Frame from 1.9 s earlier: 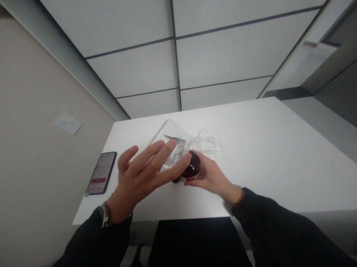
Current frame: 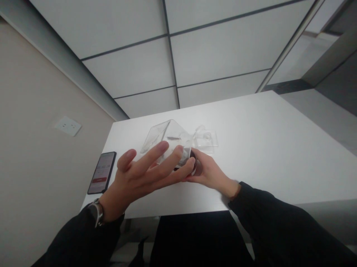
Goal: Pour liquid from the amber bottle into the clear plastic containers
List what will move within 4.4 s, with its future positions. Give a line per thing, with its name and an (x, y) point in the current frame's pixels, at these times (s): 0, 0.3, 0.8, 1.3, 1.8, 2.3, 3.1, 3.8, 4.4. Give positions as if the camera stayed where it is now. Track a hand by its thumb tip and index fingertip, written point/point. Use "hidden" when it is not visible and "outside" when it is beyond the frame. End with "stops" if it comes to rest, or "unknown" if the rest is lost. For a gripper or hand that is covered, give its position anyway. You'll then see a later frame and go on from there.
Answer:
amber bottle: (194, 163) (195, 162) (196, 162) (196, 160) hidden hidden hidden (186, 162) (214, 166)
clear square plastic container: (166, 142) (169, 142) (171, 141) (172, 140) (174, 141) (175, 139) (176, 140) (158, 143) (179, 156)
left hand: (170, 164)/(189, 165) (170, 159)/(191, 166) (171, 163)/(197, 168) (166, 159)/(194, 167) (171, 162)/(205, 169) (171, 161)/(215, 171) (171, 164)/(207, 171) (159, 154)/(165, 141) (182, 167)/(174, 146)
right hand: (180, 181)/(181, 151) (180, 180)/(181, 152) (180, 179)/(181, 152) (180, 179)/(182, 153) (180, 179)/(181, 152) (180, 178)/(181, 150) (181, 179)/(181, 152) (181, 180)/(182, 151) (208, 177)/(212, 152)

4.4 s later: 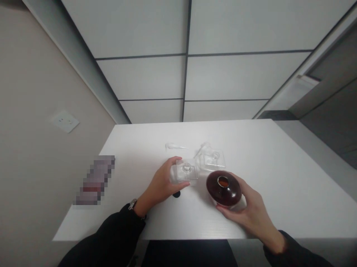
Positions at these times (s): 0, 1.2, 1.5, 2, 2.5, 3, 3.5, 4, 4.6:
amber bottle: (224, 189) (219, 177) (219, 177) (218, 176) (219, 174) stops
clear square plastic container: (185, 172) (191, 179) stops
left hand: (187, 184)/(181, 160) (195, 197)/(187, 169) stops
right hand: (216, 200)/(222, 174) (218, 184)/(222, 163) (219, 182)/(222, 162) (220, 180)/(221, 161) (223, 178)/(220, 161) stops

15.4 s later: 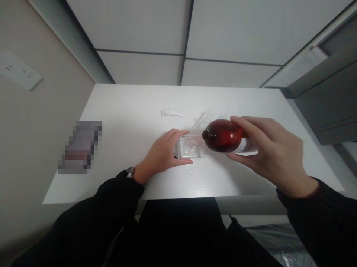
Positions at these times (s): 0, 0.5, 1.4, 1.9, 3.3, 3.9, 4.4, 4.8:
amber bottle: (228, 136) (263, 151) (266, 146) (273, 152) (229, 123) (228, 123) (229, 122) (231, 121)
clear square plastic container: (190, 146) (180, 136) hidden hidden (178, 133) stops
clear square plastic container: (218, 118) (218, 118) (218, 118) (204, 129) (201, 130) stops
left hand: (192, 162)/(189, 134) (183, 146)/(173, 120) (210, 137)/(213, 103) (201, 141)/(208, 112) (155, 115)/(154, 127) (154, 119)/(142, 133) stops
right hand: (224, 147)/(230, 117) (246, 163)/(264, 132) (249, 156)/(272, 132) (258, 162)/(282, 136) (229, 128)/(236, 106) (231, 129)/(234, 107) (232, 128)/(232, 105) (234, 127)/(233, 104)

